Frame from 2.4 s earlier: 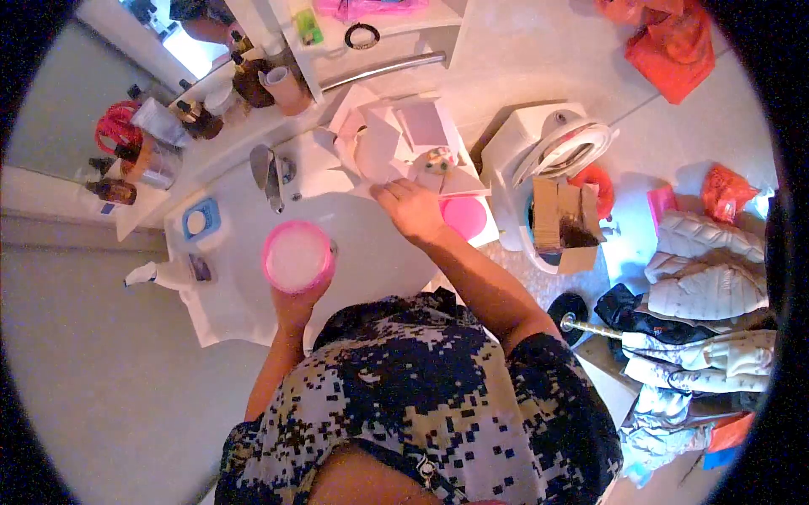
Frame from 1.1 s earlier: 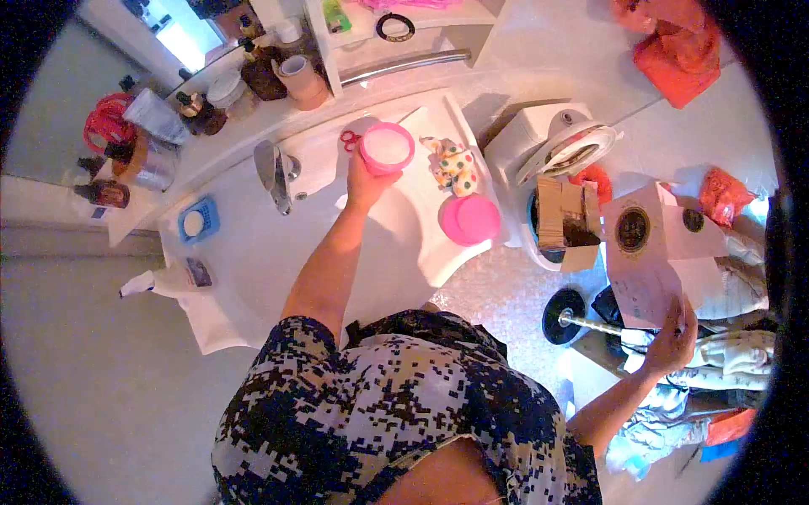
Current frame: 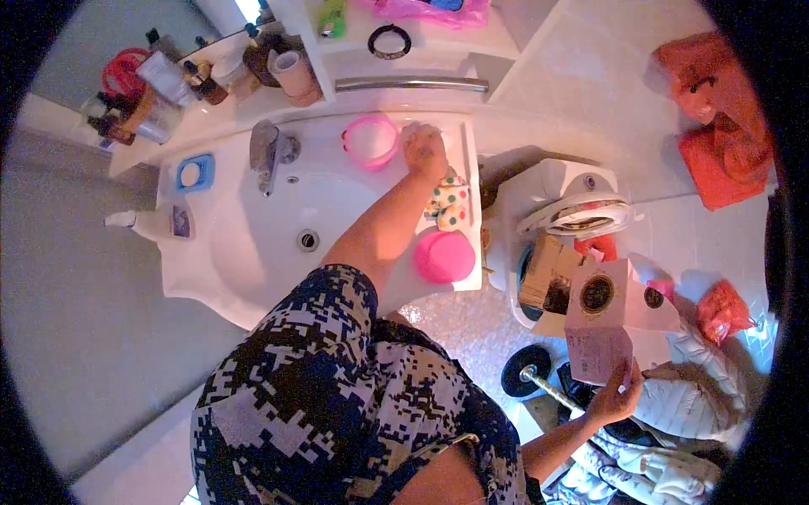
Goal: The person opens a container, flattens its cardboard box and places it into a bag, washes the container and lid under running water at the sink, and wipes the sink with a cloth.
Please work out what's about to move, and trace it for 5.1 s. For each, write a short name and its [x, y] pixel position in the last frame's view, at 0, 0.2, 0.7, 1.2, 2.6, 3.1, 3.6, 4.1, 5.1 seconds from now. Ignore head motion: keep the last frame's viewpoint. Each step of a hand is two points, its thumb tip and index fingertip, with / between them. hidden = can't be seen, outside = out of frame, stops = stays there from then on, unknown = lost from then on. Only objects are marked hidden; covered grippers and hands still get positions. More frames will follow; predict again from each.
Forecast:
pale pink cardboard box: [616, 322] [614, 317] [462, 371] [425, 441] [522, 484] [541, 485] [619, 401] [656, 319] [657, 292]
torn cardboard scrap: [412, 130] [464, 146] [484, 278] hidden [512, 415] [528, 451] [605, 364] [649, 282] hidden
left hand: [439, 147]/[435, 132] [468, 166]/[458, 140] [469, 274]/[480, 265] [452, 339]/[462, 348] [522, 419]/[525, 407] [543, 463]/[552, 449] [601, 394]/[607, 385] [647, 299]/[648, 289] [669, 294]/[662, 288]
right hand: [624, 363]/[632, 360] [620, 368]/[628, 364] [473, 422]/[478, 419] [433, 476]/[435, 477] [507, 496]/[516, 494] [539, 495]/[548, 479] [643, 394]/[641, 379] [636, 359]/[661, 354] [654, 301]/[651, 290]

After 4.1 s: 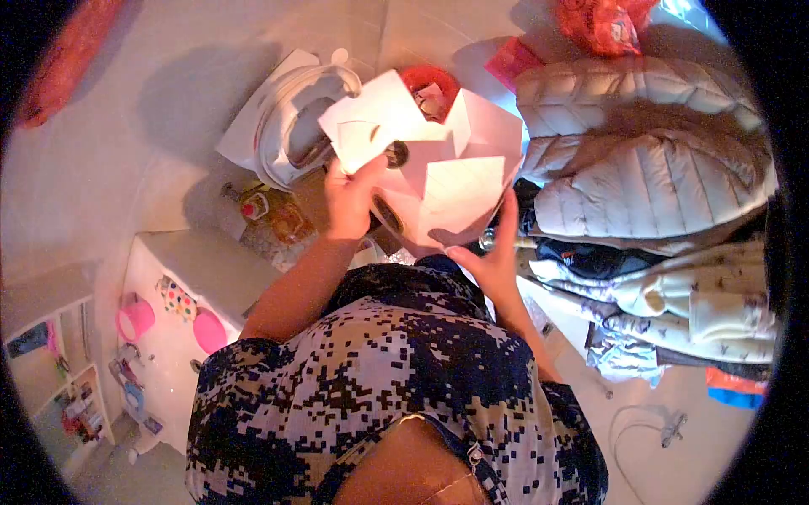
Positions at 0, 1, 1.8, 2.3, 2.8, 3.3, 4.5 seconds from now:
pale pink cardboard box: [432, 164] [454, 95] [425, 117] [403, 121] [430, 121] [340, 55] [348, 69]
left hand: [383, 161]/[375, 146] [462, 84]/[455, 83] [436, 116]/[411, 97] [391, 142]/[377, 119] [401, 121]/[384, 91] [433, 133]/[328, 91] [435, 98]/[366, 63]
right hand: [446, 253]/[508, 191] [470, 104]/[459, 94] [453, 138]/[425, 119] [434, 162]/[407, 124] [455, 168]/[404, 123] [414, 129]/[416, 73] [389, 115]/[379, 63]

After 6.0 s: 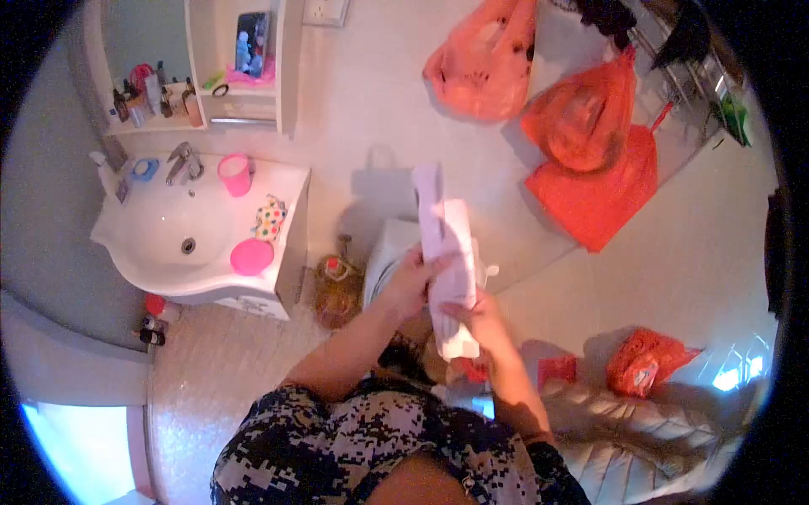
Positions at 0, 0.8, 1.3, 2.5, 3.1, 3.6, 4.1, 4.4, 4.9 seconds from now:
pale pink cardboard box: [447, 259] [439, 281] [488, 286] [626, 23] outside outside outside [519, 2] [482, 42]
light red plastic bag with black print: [483, 66] hidden hidden [494, 63] [451, 46] [469, 45] [494, 62] [472, 58] [466, 67]
left hand: [449, 255]/[445, 245] [445, 282]/[441, 269] [448, 261]/[464, 258] [482, 35]/[474, 26] [509, 47]/[486, 8] [484, 34]/[487, 19] [488, 56]/[486, 60] [484, 61]/[493, 47] [369, 220]/[370, 209]
right hand: [441, 311]/[443, 293] [445, 331]/[447, 320] [468, 341]/[482, 314] [669, 44]/[677, 50] outside/[587, 12] outside outside [499, 37]/[522, 31] [463, 171]/[469, 156]

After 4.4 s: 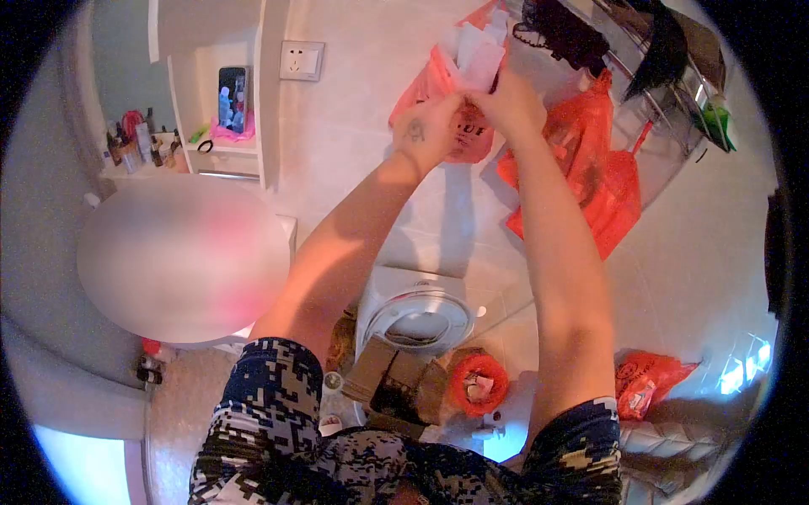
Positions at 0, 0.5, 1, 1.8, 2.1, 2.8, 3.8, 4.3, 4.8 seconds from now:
pink plastic container: [225, 224] [225, 224] [225, 224] [225, 224] [223, 224] [274, 301] [468, 407] [501, 406] [517, 395]
pale pink cardboard box: [478, 57] [436, 114] [436, 114] hidden hidden hidden hidden hidden hidden
left hand: [453, 114]/[462, 98] [351, 275]/[352, 264] [227, 367]/[227, 365] [225, 255]/[191, 229] [229, 229]/[196, 202] [264, 320]/[246, 246] [431, 424]/[432, 389] [396, 430]/[397, 409] [345, 447]/[339, 434]
right hand: [466, 87]/[491, 77] [436, 229]/[442, 213] [435, 406]/[437, 401] [227, 319]/[234, 285] [276, 335]/[289, 311] [248, 327]/[293, 289] [462, 414]/[491, 398] [480, 415]/[508, 407] [503, 396]/[526, 392]

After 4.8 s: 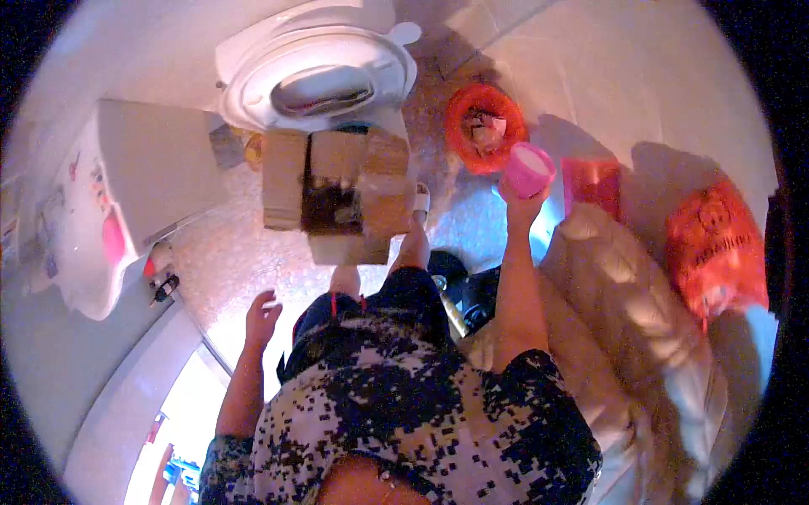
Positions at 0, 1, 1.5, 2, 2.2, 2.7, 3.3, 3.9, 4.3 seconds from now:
pink plastic container: [530, 170] [490, 135] [498, 139] [503, 135] [505, 137] [503, 142] [499, 146] [497, 162] [448, 164]
left hand: [281, 307]/[272, 291] [320, 319]/[312, 318] [322, 316]/[315, 314] [323, 311]/[318, 311] [323, 316]/[317, 317] [330, 312]/[328, 317] [318, 323]/[313, 322] [424, 217]/[417, 184] [472, 183]/[435, 135]
right hand: [500, 179]/[543, 171] [493, 131]/[499, 123] [504, 138]/[508, 132] [509, 128]/[515, 117] [511, 135]/[513, 126] [510, 130]/[516, 124] [508, 139]/[511, 128] [484, 168]/[492, 152] [470, 142]/[481, 128]

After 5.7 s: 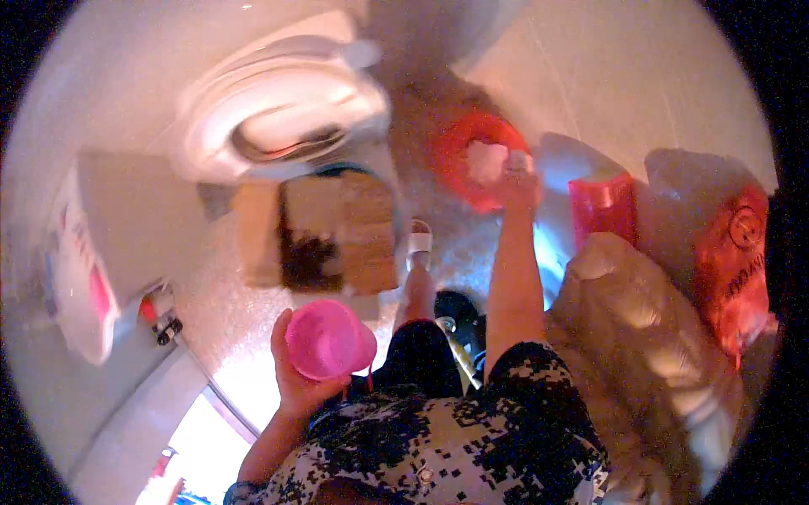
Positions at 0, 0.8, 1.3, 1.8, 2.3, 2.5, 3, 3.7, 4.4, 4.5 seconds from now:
pink plastic container: [327, 340] [99, 444] [51, 360] [61, 301] [68, 282] [73, 283] [84, 291] [76, 278] stops
small clear plastic scoop: [518, 163] [81, 375] [42, 306] [47, 289] [53, 273] [64, 272] hidden hidden hidden hidden
left hand: [353, 381]/[288, 312] [108, 450]/[93, 441] [60, 363]/[44, 359] [64, 307]/[51, 282] [69, 287]/[60, 259] [72, 286]/[66, 256] [80, 289]/[78, 263] [71, 284]/[60, 256] [72, 285]/[80, 274] [75, 284]/[83, 276]
right hand: [525, 156]/[517, 148] [71, 365]/[71, 373] [38, 298]/[39, 306] [37, 269]/[36, 275] [51, 269]/[53, 273] [60, 268]/[64, 268] [72, 261]/[76, 257] [75, 267]/[83, 264] [61, 294]/[61, 288] [67, 288]/[69, 284]

